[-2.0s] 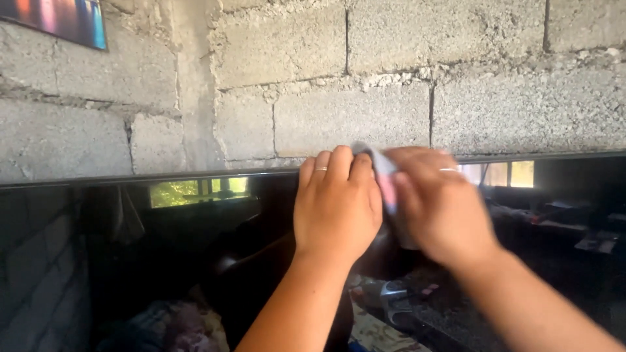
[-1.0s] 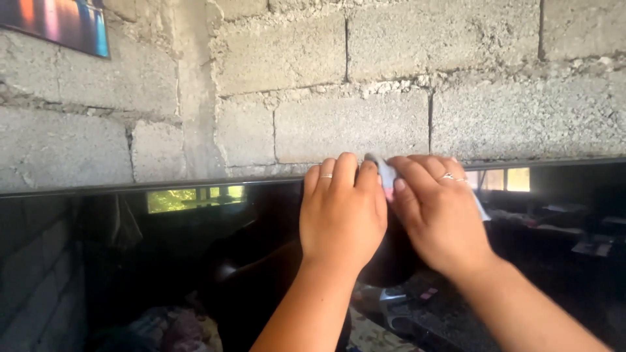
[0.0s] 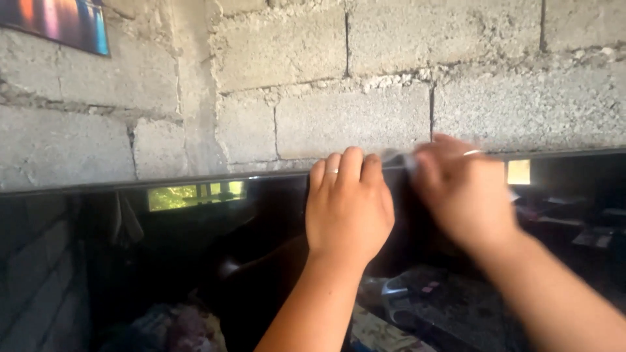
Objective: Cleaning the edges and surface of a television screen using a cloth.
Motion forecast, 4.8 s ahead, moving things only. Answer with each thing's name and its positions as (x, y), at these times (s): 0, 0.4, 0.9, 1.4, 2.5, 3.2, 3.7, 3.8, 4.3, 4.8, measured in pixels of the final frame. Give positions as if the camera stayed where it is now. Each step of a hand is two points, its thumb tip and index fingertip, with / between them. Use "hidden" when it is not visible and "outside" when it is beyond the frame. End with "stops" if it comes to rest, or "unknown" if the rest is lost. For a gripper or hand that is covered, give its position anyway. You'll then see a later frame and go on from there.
light gray cloth with pink patch: (412, 165) (438, 173) (439, 170) (467, 167) (492, 178) (494, 174) (546, 164) (501, 164) (526, 166) (567, 169)
left hand: (380, 180)/(374, 161) (381, 181)/(374, 164) (380, 187)/(374, 165) (375, 187)/(373, 165) (383, 178)/(375, 162) (455, 166)/(444, 165) (484, 154)/(456, 165) (484, 152)/(455, 164) (475, 154)/(455, 167) (493, 155)/(476, 158)
right hand: (421, 157)/(421, 157) (445, 155)/(448, 161) (445, 158)/(444, 158) (485, 155)/(472, 148) (496, 169)/(486, 152) (499, 169)/(496, 155) (549, 154)/(547, 154) (515, 168)/(509, 162) (531, 155)/(527, 154) (574, 149)/(566, 147)

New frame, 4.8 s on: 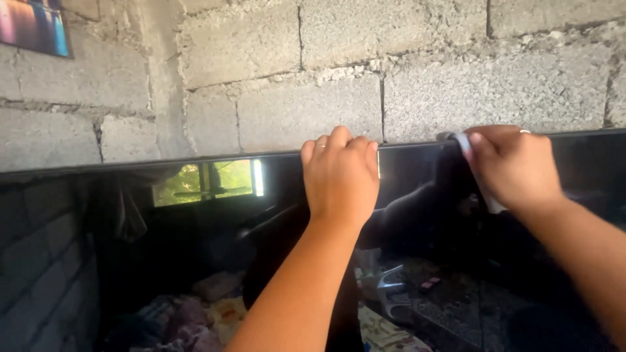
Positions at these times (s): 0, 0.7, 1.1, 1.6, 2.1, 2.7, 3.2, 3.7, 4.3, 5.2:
light gray cloth with pink patch: (469, 156) (433, 152) (488, 155) (524, 160) (534, 165) (578, 163) outside (484, 175) (363, 157) (227, 175)
left hand: (376, 145)/(367, 148) (370, 143)/(363, 151) (372, 148)/(359, 151) (459, 177)/(435, 133) (489, 166)/(460, 153) (470, 160)/(470, 152) (472, 159)/(471, 154) (466, 150)/(461, 146) (313, 150)/(306, 157) (210, 171)/(205, 173)
right hand: (471, 137)/(470, 135) (437, 143)/(441, 141) (486, 141)/(484, 133) (527, 147)/(523, 129) (540, 145)/(533, 138) (592, 141)/(586, 132) outside (484, 148)/(479, 134) (365, 152)/(363, 140) (234, 178)/(231, 156)

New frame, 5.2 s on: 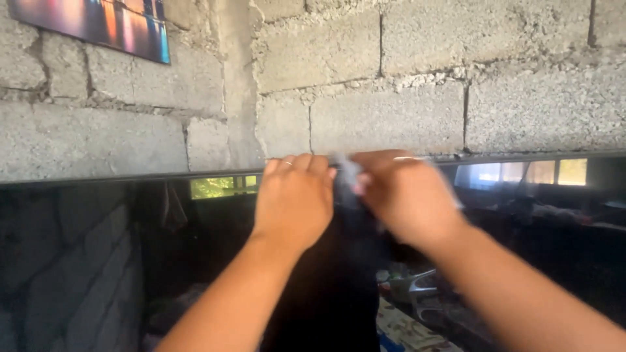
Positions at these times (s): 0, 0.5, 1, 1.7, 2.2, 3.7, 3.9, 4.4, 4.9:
light gray cloth with pink patch: (352, 178) (451, 165) (431, 172) (427, 181) (540, 181) (289, 186) (243, 183) (239, 180) (301, 191)
left hand: (332, 173)/(322, 174) (337, 169)/(330, 171) (343, 173)/(337, 170) (343, 177)/(337, 174) (348, 176)/(341, 172) (193, 172)/(192, 178) (196, 175)/(194, 181) (202, 174)/(201, 177) (207, 173)/(206, 177)
right hand: (362, 181)/(355, 159) (455, 162)/(470, 170) (428, 167)/(444, 181) (351, 169)/(357, 163) (541, 167)/(531, 154) (210, 188)/(206, 169) (240, 188)/(239, 167) (240, 187)/(242, 171) (292, 181)/(291, 164)

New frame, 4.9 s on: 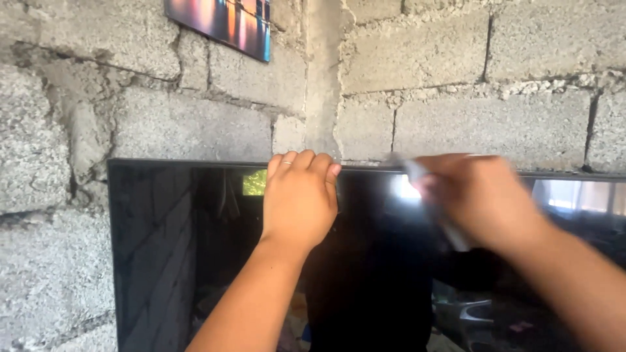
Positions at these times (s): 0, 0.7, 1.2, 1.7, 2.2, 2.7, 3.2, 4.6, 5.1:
light gray cloth with pink patch: (428, 192) (351, 195) (504, 205) (320, 199) (422, 211) (277, 209) (226, 207) (187, 218) (250, 213)
left hand: (335, 166)/(330, 171) (326, 173)/(320, 159) (299, 170)/(291, 173) (277, 159)/(271, 167) (245, 165)/(244, 169) (220, 164)/(204, 172) (191, 164)/(193, 178) (149, 169)/(148, 169) (216, 161)/(219, 162)
right hand: (422, 180)/(416, 163) (340, 176)/(342, 163) (486, 174)/(483, 164) (304, 184)/(302, 162) (390, 181)/(390, 167) (255, 190)/(258, 173) (201, 189)/(208, 172) (162, 186)/(178, 199) (223, 182)/(232, 185)

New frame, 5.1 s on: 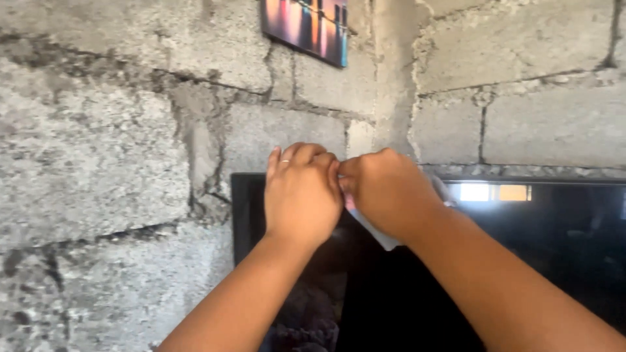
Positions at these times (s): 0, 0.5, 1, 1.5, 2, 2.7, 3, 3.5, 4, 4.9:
light gray cloth with pink patch: (367, 219) (531, 231) (574, 217) outside outside outside outside outside outside outside
left hand: (334, 163)/(332, 165) (494, 165)/(475, 182) (530, 149)/(508, 155) (556, 155)/(504, 174) (559, 158)/(518, 179) (564, 159)/(524, 174) (569, 159)/(533, 176) outside/(621, 173) outside/(621, 177) outside/(623, 175)
right hand: (340, 185)/(346, 189) (503, 191)/(490, 178) (541, 196)/(532, 174) outside (622, 177)/(608, 161) outside/(625, 171) outside outside outside outside

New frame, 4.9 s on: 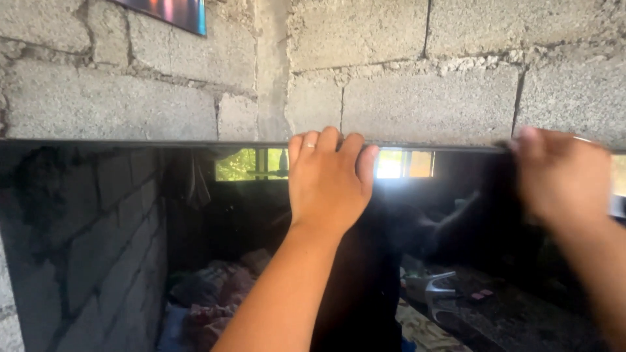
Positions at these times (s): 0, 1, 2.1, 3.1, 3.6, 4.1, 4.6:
light gray cloth with pink patch: (518, 161) (475, 192) (528, 156) outside outside (594, 189) (611, 173)
left hand: (373, 147)/(357, 151) (373, 152)/(360, 149) (498, 153)/(484, 143) (546, 153)/(524, 155) (540, 154)/(522, 152) stops
right hand: (520, 132)/(523, 148) (458, 149)/(454, 150) (539, 150)/(531, 138) outside outside/(624, 151) (602, 155)/(582, 160) (619, 155)/(601, 139)

